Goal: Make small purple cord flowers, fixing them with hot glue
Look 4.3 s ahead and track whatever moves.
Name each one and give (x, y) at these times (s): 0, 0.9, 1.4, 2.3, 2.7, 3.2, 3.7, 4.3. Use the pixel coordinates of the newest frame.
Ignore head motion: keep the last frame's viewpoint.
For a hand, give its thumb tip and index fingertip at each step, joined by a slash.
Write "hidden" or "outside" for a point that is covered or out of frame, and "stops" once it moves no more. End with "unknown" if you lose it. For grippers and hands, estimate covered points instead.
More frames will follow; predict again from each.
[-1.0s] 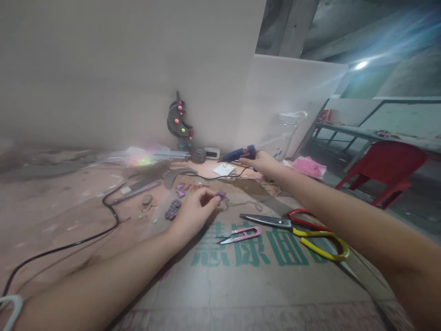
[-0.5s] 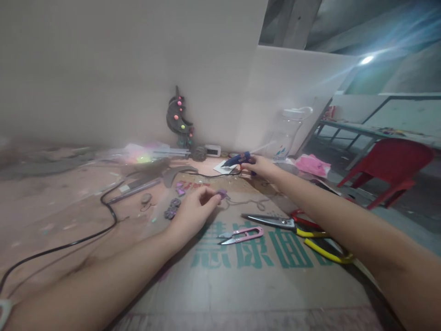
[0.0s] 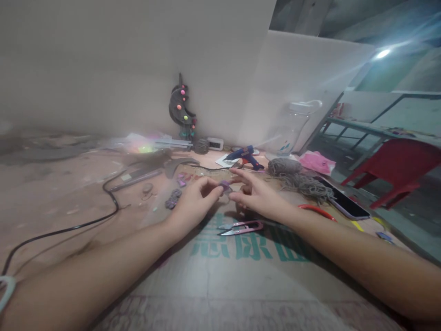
left hand: (223, 188)/(220, 191) (229, 194)/(225, 198) (227, 194)/(224, 198) (230, 192)/(228, 196) (229, 192)/(228, 196) (229, 191)/(227, 194) (230, 195)/(229, 198) (233, 198)/(233, 197)
right hand: (229, 195)/(228, 169) (237, 190)/(237, 194) (235, 191)/(235, 198) (239, 191)/(234, 193) (235, 193)/(232, 186) (236, 192)/(235, 194) stops

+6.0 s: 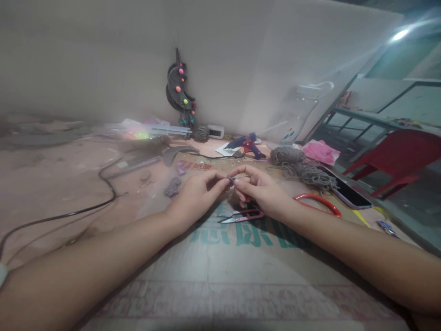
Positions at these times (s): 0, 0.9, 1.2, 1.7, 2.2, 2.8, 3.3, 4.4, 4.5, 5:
small purple cord flower: (231, 181) (231, 181) (231, 182) (231, 183) (229, 182) (229, 183) (229, 182) (219, 170) (226, 176) (232, 185)
left hand: (229, 181)/(230, 187) (229, 183)/(228, 188) (231, 185)/(231, 186) (231, 182)/(230, 189) (228, 178)/(224, 188) (228, 179)/(225, 188) (229, 179)/(226, 188) (221, 166)/(217, 175) (226, 173)/(222, 181) (231, 183)/(229, 193)
right hand: (232, 181)/(231, 178) (231, 179)/(233, 180) (231, 179)/(237, 181) (231, 181)/(236, 184) (248, 161)/(243, 169) (247, 167)/(250, 170) (242, 168)/(246, 175) (272, 165)/(272, 160) (270, 155)/(272, 159) (235, 185)/(234, 187)

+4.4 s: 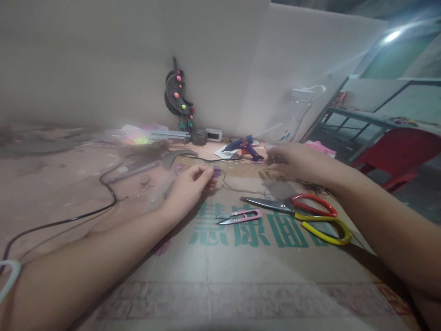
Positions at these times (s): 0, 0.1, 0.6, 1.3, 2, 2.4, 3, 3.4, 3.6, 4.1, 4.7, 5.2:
small purple cord flower: (216, 173) (224, 178) (230, 186) (231, 183) (231, 184) (230, 186) (230, 184) (229, 182) (229, 183) (224, 179) (227, 182) (229, 187)
pink thread snips: (240, 217) (240, 217) (240, 217) (240, 217) (240, 217) (240, 217) (240, 217) (240, 217) (240, 217) (234, 219) (246, 173) (238, 180)
left hand: (218, 169)/(215, 178) (224, 175)/(220, 183) (229, 185)/(226, 194) (216, 170)/(216, 177) (230, 188)/(230, 189) (230, 187)/(228, 191) (230, 189)/(231, 188) (227, 185)/(226, 191) (227, 185)/(225, 191) (225, 181)/(222, 187) (227, 184)/(224, 190) (228, 186)/(224, 192)
right hand: (269, 166)/(268, 162) (266, 156)/(268, 161) (233, 186)/(232, 189) (233, 182)/(235, 186) (234, 185)/(234, 188) (233, 188)/(232, 190) (234, 186)/(233, 188) (245, 170)/(238, 172) (242, 173)/(243, 181) (238, 222)/(235, 217) (252, 177)/(234, 167) (246, 182)/(229, 170)

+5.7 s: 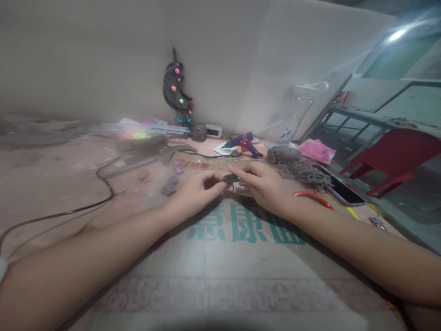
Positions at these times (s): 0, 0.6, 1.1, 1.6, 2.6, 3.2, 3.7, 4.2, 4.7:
pink thread snips: (238, 179) (237, 180) (238, 172) (251, 178) (250, 187) (251, 185) stops
left hand: (227, 184)/(223, 191) (228, 184)/(224, 191) (226, 181)/(221, 188) (228, 184)/(226, 189) (227, 186)/(226, 191) (231, 186)/(232, 187) (228, 183)/(227, 196) (230, 188)/(228, 195) (228, 183)/(232, 177)
right hand: (244, 179)/(227, 172) (245, 179)/(229, 173) (247, 176)/(232, 168) (240, 181)/(237, 175) (239, 188)/(235, 189) (239, 187)/(234, 188) (236, 184)/(237, 188) (236, 183)/(239, 191) (237, 187)/(236, 190)

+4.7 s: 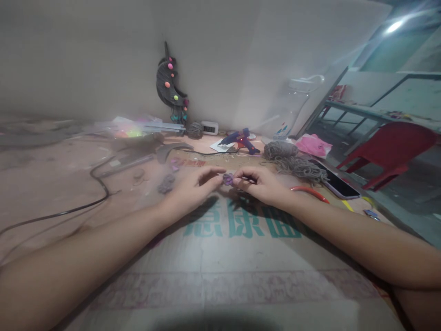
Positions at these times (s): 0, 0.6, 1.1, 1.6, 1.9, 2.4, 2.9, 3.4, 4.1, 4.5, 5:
pink thread snips: (249, 179) (249, 171) (248, 188) (247, 189) (245, 176) (229, 166) stops
left hand: (224, 179)/(228, 173) (223, 179)/(222, 179) (226, 177)/(222, 188) (226, 179)/(224, 188) (224, 176)/(221, 186) (223, 175)/(222, 180) (227, 187)/(221, 191) (229, 188)/(220, 193) (228, 185)/(227, 191) (225, 181)/(223, 188) (227, 185)/(230, 180)
right hand: (233, 183)/(233, 186) (237, 176)/(234, 171) (235, 184)/(229, 176) (239, 183)/(230, 183) (237, 177)/(234, 166) (235, 174)/(231, 173) (233, 178)/(232, 176) (231, 179)/(230, 182) (234, 176)/(234, 180) (232, 178)/(233, 184) (232, 179)/(233, 185)

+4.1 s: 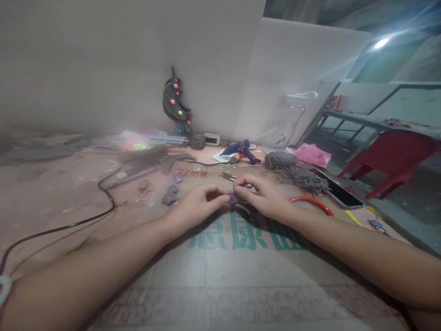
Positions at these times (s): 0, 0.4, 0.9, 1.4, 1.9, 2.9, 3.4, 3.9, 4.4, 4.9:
blue hot glue gun: (238, 148) (238, 148) (238, 148) (238, 148) (238, 148) (238, 148) (238, 148) (238, 148) (241, 147) (244, 134)
small purple cord flower: (232, 198) (230, 192) (230, 193) (230, 197) (230, 196) (230, 190) (225, 188) (223, 185) (222, 181) (222, 181)
left hand: (231, 196)/(230, 202) (228, 192)/(225, 199) (230, 196)/(233, 191) (228, 196)/(227, 197) (228, 192)/(229, 196) (229, 194)/(229, 190) (224, 189)/(223, 191) (223, 186)/(224, 189) (220, 183)/(219, 189) (220, 183)/(219, 189)
right hand: (236, 188)/(236, 191) (234, 190)/(235, 195) (234, 190)/(235, 196) (234, 193)/(235, 199) (233, 191)/(235, 197) (234, 193)/(234, 197) (232, 195)/(233, 199) (251, 171)/(254, 176) (250, 158)/(248, 150) (238, 144)/(242, 147)

